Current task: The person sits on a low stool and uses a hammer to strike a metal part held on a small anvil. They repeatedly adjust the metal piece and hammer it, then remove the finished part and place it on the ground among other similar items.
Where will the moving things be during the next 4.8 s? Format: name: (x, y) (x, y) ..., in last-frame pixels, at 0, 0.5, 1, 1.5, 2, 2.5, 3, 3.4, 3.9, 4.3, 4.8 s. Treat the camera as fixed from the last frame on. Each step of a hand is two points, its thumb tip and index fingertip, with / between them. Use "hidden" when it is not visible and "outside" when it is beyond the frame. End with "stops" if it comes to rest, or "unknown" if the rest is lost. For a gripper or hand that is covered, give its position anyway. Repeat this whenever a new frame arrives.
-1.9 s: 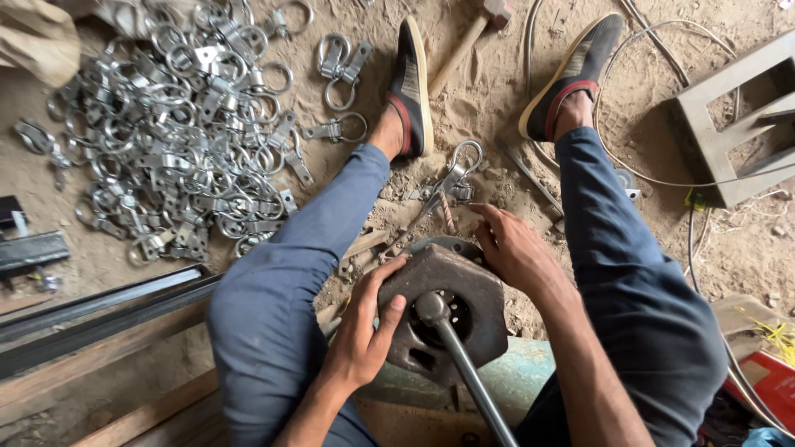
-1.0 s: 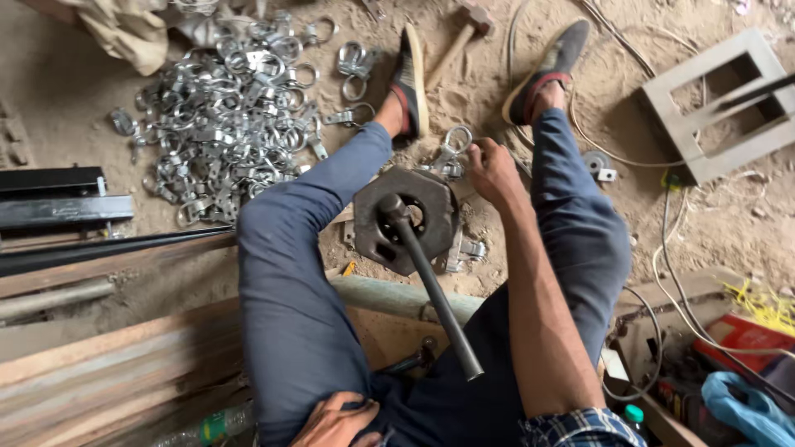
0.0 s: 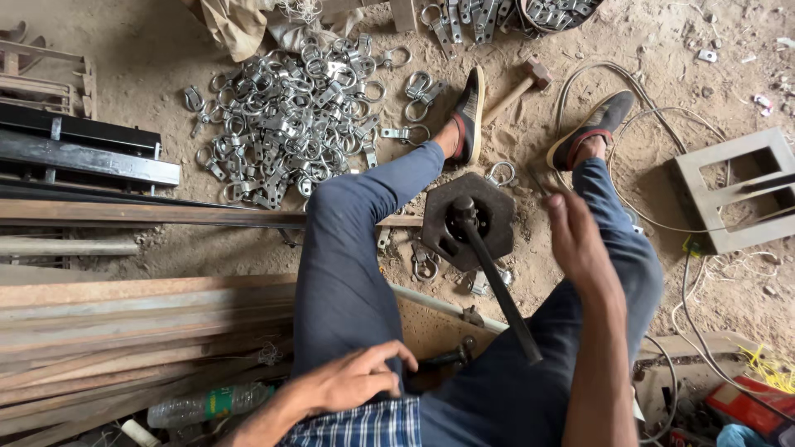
steel-handled hammer: (491, 267) (471, 249) (546, 240) (534, 237) (487, 269) (481, 244) (484, 238) (484, 238) (484, 239) (483, 246) (470, 252)
hexagonal anvil on rebar stand: (468, 222) (468, 222) (468, 222) (468, 222) (468, 222) (472, 207) (472, 221) (473, 225) (475, 226) (473, 229) (464, 241)
left hand: (394, 384)/(406, 369) (435, 295)/(431, 269) (436, 215)/(427, 195) (439, 219)/(432, 199) (438, 210)/(438, 190) (448, 214)/(437, 192) (443, 222)/(434, 203) (433, 207)/(433, 198) (474, 196)/(457, 189) (474, 203)/(459, 194) (462, 242)/(448, 223)
right hand: (549, 200)/(544, 190) (461, 295)/(478, 251) (547, 277)/(552, 240) (564, 282)/(542, 250) (490, 320)/(501, 281) (486, 283)/(517, 213) (515, 168)/(561, 124) (536, 135)/(587, 94) (533, 145)/(582, 105) (534, 155)/(582, 115) (544, 129)/(592, 91)

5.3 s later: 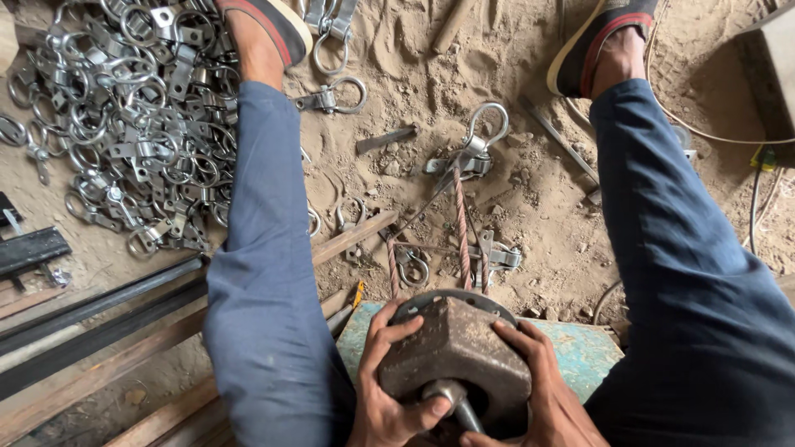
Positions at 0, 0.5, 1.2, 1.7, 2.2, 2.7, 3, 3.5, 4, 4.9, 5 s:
steel-handled hammer: (463, 417) (461, 423) outside outside outside outside outside outside (439, 404) outside outside
hexagonal anvil on rebar stand: (453, 372) (453, 379) (453, 352) (441, 345) stops
small metal bracket with hole: (689, 154) (689, 154) (689, 154) (689, 154) (689, 154) (689, 154) (689, 154) (663, 163) (673, 207) outside outside
left hand: (444, 405)/(419, 320) (446, 414)/(420, 334) (438, 352)/(420, 284) (399, 307)/(419, 271) (372, 341)/(391, 295) outside/(394, 370) outside/(514, 389) (459, 412)/(471, 363) (456, 404)/(470, 348) (488, 413)/(504, 361) (491, 416)/(507, 362)
right hand: (533, 74)/outside (464, 337)/(514, 243) (466, 415)/(547, 328) outside outside outside (751, 437)/(771, 374) (657, 199)/(661, 170) (674, 206)/(677, 200) outside outside

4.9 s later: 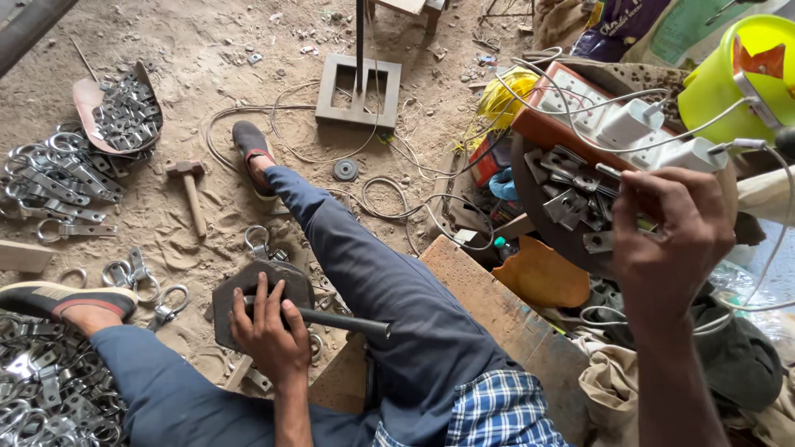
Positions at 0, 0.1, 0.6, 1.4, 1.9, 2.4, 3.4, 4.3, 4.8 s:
steel-handled hammer: (317, 317) (318, 315) (312, 320) (256, 338) (255, 351) (254, 348) (244, 353) (248, 351) (253, 355)
small metal bracket with hole: (610, 171) (611, 168) (547, 205) hidden hidden hidden hidden hidden hidden
left hand: (286, 302)/(280, 283) (287, 301)/(281, 281) (284, 303)/(278, 284) outside/(390, 444) outside (398, 445)/(375, 414) (207, 402)/(143, 423) (177, 436)/outside (184, 429)/outside
right hand: (620, 186)/(626, 180) (625, 187)/(630, 180) (543, 213)/(543, 194) (304, 371)/(278, 341) (305, 374)/(269, 352) (308, 372)/(280, 346) (304, 369)/(266, 326) (307, 369)/(265, 324) (315, 371)/(259, 332)

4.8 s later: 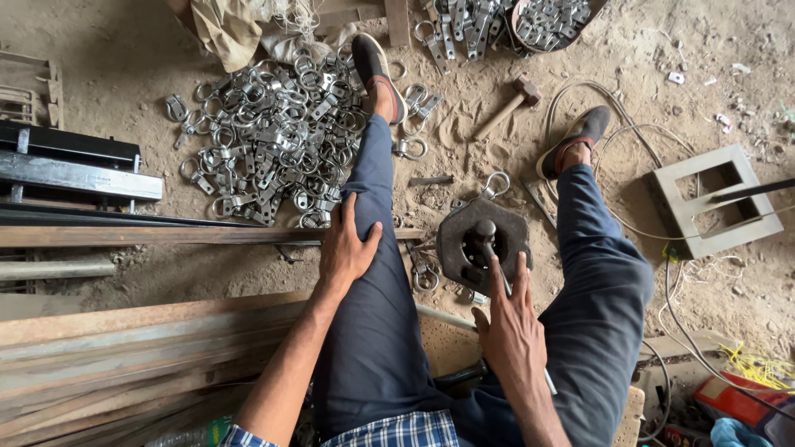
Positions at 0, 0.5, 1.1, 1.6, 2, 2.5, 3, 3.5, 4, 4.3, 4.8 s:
steel-handled hammer: (494, 263) (492, 263) (511, 289) stops
left hand: (379, 225)/(349, 192) (377, 225)/(348, 194) (401, 255)/(428, 228) (494, 285)/(539, 306) (453, 276)/(499, 296) (491, 346)/(501, 347) (488, 332)/(491, 330) (489, 330)/(498, 338) (493, 333)/(493, 321) (493, 331)/(495, 334) (488, 337)/(508, 315)
right hand: (480, 314)/(497, 251) (485, 302)/(497, 261) (434, 368)/(425, 321) outside/(370, 385) (503, 395)/(445, 343) (578, 315)/(497, 278) (531, 325)/(467, 287) (541, 313)/(475, 290) (513, 315)/(467, 293) (524, 303)/(463, 296) (515, 303)/(482, 332)

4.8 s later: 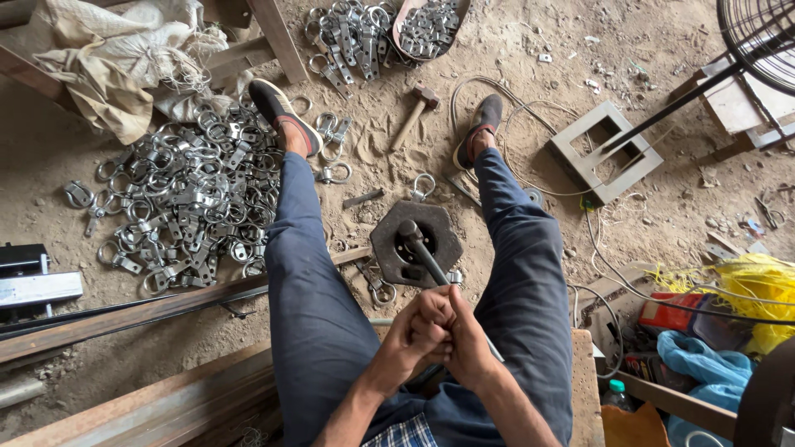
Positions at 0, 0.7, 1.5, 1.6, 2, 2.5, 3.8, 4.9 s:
steel-handled hammer: (434, 268) (434, 268) (434, 268) (434, 268) (434, 268) (434, 268) (420, 254) (420, 256)
left hand: (435, 325)/(451, 300) (443, 321)/(449, 293) (439, 378)/(466, 349) (439, 378)/(465, 352) (451, 376)/(470, 372) (382, 281)/(456, 277) (371, 248)/(373, 231) (373, 249)/(375, 232)
right hand: (456, 286)/(434, 323) (461, 300)/(446, 333) (475, 431)/(444, 404) (488, 437)/(463, 422) (498, 381)/(513, 371) (454, 304)/(458, 257) (427, 304)/(432, 254) (428, 305)/(434, 255)

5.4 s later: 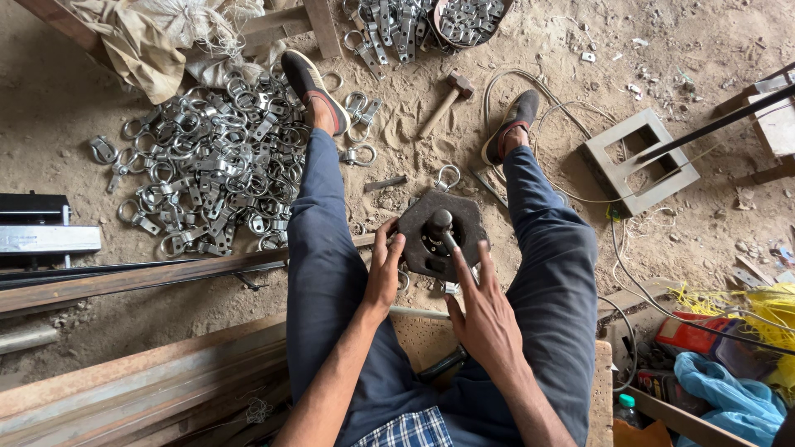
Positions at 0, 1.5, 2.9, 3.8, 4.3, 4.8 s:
steel-handled hammer: (452, 246) (485, 269) hidden hidden hidden hidden
left hand: (399, 235)/(400, 219) (426, 222)/(450, 189) (487, 231)/(522, 234) (490, 234)/(511, 230) (478, 247)/(499, 230) (478, 247)/(507, 224)
right hand: (452, 294)/(465, 247) (519, 207)/(475, 175) (480, 249)/(434, 234) (483, 246)/(437, 222) (475, 258)/(429, 235) (479, 260)/(432, 237)

